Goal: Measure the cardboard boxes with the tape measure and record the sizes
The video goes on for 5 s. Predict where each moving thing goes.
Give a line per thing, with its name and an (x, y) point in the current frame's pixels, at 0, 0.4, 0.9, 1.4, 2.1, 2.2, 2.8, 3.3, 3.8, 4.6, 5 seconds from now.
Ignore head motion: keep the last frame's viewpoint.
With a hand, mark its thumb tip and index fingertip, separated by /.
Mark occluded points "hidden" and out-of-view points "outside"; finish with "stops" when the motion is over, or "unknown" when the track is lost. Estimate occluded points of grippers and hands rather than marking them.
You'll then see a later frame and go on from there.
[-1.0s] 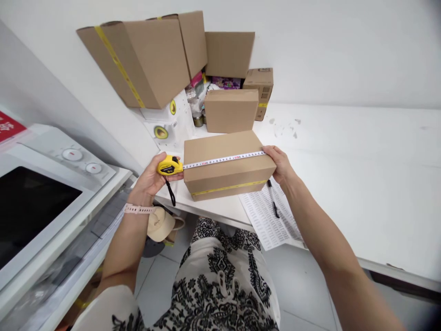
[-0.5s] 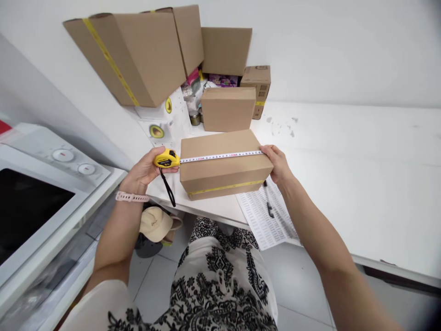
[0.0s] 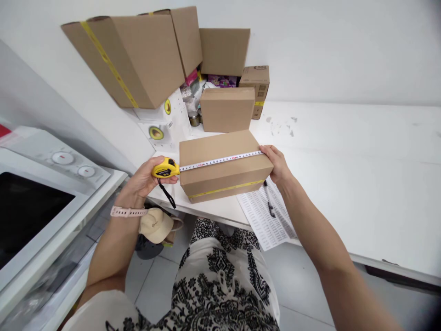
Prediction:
yellow tape measure: (165, 169) (164, 171) (165, 170) (166, 170) (232, 232) (235, 222) (201, 181) (206, 183) (198, 195) (199, 198) (173, 184)
left hand: (166, 159)/(173, 162) (164, 161)/(169, 163) (167, 161)/(172, 164) (168, 162)/(170, 163) (242, 253)/(241, 212) (248, 235)/(243, 205) (204, 170)/(213, 169) (210, 172)/(219, 171) (199, 182)/(211, 179) (203, 188)/(212, 181) (179, 181)/(179, 165)
right hand: (257, 146)/(263, 152) (258, 146)/(263, 153) (258, 147)/(264, 152) (258, 146)/(265, 154) (232, 110)/(240, 122) (221, 116)/(228, 125) (230, 127)/(236, 135) (232, 129)/(239, 135) (231, 131)/(240, 132) (232, 131)/(239, 134) (269, 111)/(269, 120)

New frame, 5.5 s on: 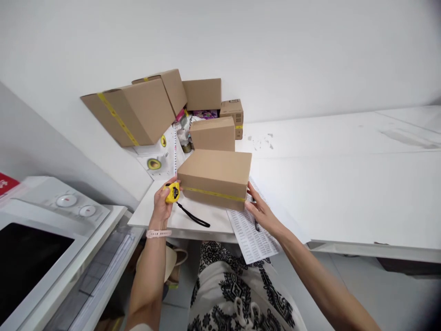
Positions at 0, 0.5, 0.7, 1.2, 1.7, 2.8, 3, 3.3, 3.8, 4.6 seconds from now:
cardboard box with yellow tape: (215, 178) (216, 193) (216, 191) (215, 192) (215, 192) (215, 192) (215, 192) (215, 192) (215, 192) (207, 171)
yellow tape measure: (172, 192) (160, 201) (171, 235) (192, 241) (242, 244) (267, 243) (267, 244) (266, 244) (261, 263) (222, 198)
black and white pen: (256, 222) (256, 222) (256, 222) (256, 222) (256, 222) (256, 222) (256, 222) (256, 222) (256, 222) (254, 203)
left hand: (170, 187)/(176, 180) (153, 192)/(164, 182) (162, 225)/(178, 202) (193, 228)/(204, 214) (243, 229)/(248, 218) (283, 248)/(267, 216) (283, 251)/(266, 217) (280, 248)/(267, 216) (284, 317)/(252, 222) (226, 205)/(226, 189)
right hand: (246, 201)/(246, 181) (251, 185)/(251, 170) (253, 184)/(255, 170) (262, 173)/(260, 155) (225, 160)/(217, 158) (223, 160)/(223, 160) (224, 160)/(224, 160) (223, 159)/(223, 159) (292, 200)/(291, 198) (255, 212)/(253, 211)

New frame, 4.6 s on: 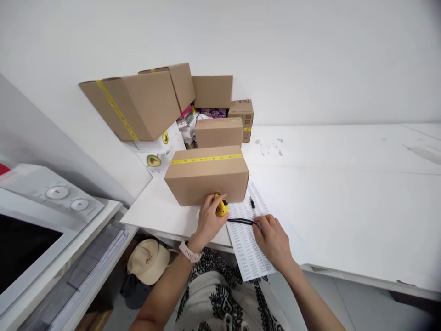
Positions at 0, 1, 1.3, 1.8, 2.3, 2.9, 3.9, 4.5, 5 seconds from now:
cardboard box with yellow tape: (207, 175) (206, 157) stops
yellow tape measure: (221, 206) (231, 173) stops
black and white pen: (256, 214) (302, 184) (290, 170) (292, 197) (300, 208) (297, 204) stops
printed paper sheet: (255, 234) (259, 225) (256, 215) stops
left hand: (225, 213)/(227, 195) (260, 210)/(253, 189) (258, 202)/(254, 182) (258, 202)/(254, 183) (263, 208)/(258, 188) stops
right hand: (257, 225)/(255, 222) (304, 189)/(299, 180) (290, 169)/(291, 173) (279, 182)/(281, 191) (272, 202)/(277, 205) (270, 204)/(278, 209) stops

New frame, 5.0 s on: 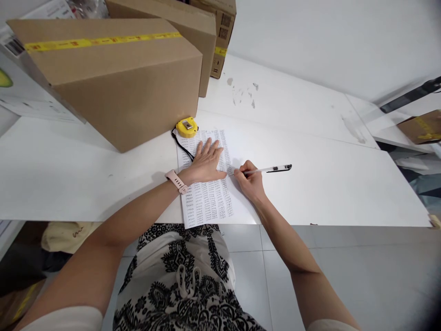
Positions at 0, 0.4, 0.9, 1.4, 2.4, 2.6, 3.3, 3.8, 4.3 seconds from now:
yellow tape measure: (187, 127) (187, 127) (187, 127) (187, 127) (187, 127) (187, 127) (187, 127) (187, 127) (198, 132)
black and white pen: (261, 170) (262, 170) (263, 170) (263, 169) (264, 169) (264, 169) (245, 178) (239, 184) (239, 184)
left hand: (224, 175)/(223, 150) (225, 175)/(223, 151) (225, 175)/(222, 151) (225, 175)/(222, 150) (225, 174)/(224, 150) (225, 175)/(225, 150) (225, 175)/(223, 151) (174, 130)/(177, 125) (199, 138)/(192, 126)
right hand: (234, 171)/(243, 176) (235, 170)/(243, 175) (236, 170)/(244, 175) (236, 170)/(244, 175) (237, 169)/(245, 174) (237, 169)/(246, 174) (248, 166)/(239, 158) (248, 163)/(243, 155) (246, 162)/(239, 159)

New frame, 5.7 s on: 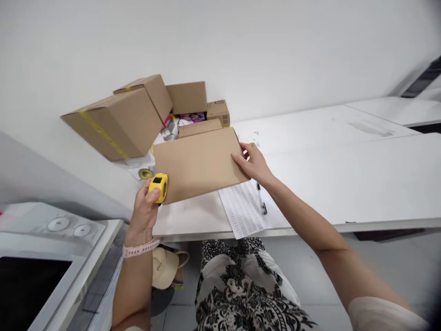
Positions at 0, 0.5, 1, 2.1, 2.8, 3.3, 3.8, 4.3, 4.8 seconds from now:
cardboard box with yellow tape: (200, 165) (232, 190) stops
yellow tape measure: (158, 188) (202, 182) (229, 191) (175, 185) (180, 185) (189, 208) (247, 247) (242, 247) (237, 246)
left hand: (161, 187)/(162, 179) (206, 191)/(206, 179) (230, 201)/(232, 180) (175, 180)/(179, 188) (181, 181)/(184, 187) (189, 225)/(198, 190) (256, 250)/(259, 228) (247, 251)/(254, 231) (237, 224)/(251, 226)
right hand: (232, 153)/(234, 145) (260, 162)/(255, 158) (246, 170)/(247, 184) (258, 171)/(263, 179) (257, 173)/(265, 183) (260, 128)/(263, 141) (219, 164)/(231, 166) stops

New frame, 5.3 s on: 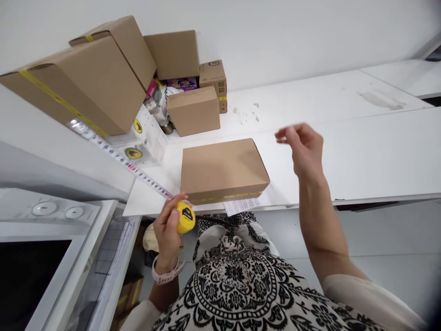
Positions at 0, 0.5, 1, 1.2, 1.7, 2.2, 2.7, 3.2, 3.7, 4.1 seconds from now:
cardboard box with yellow tape: (223, 171) (218, 169) (209, 162) (204, 157) stops
yellow tape measure: (183, 217) (163, 209) (174, 213) (212, 210) (204, 191) (212, 195) (213, 200) (222, 218) (236, 216) (232, 191)
left hand: (177, 208)/(184, 197) (158, 194)/(168, 183) (166, 193)/(182, 179) (208, 186)/(223, 180) (205, 170)/(220, 170) (211, 177)/(225, 177) (213, 181)/(225, 179) (231, 199)/(238, 197) (244, 220)/(231, 191) (236, 197)/(241, 187)
right hand: (284, 128)/(279, 136) (268, 177)/(261, 165) (249, 158)/(249, 153) (241, 151)/(241, 146) (240, 140)/(238, 136) (208, 134)/(200, 133) (209, 134)/(200, 133) (226, 123)/(226, 119) (252, 199)/(251, 191) (252, 174)/(253, 166)

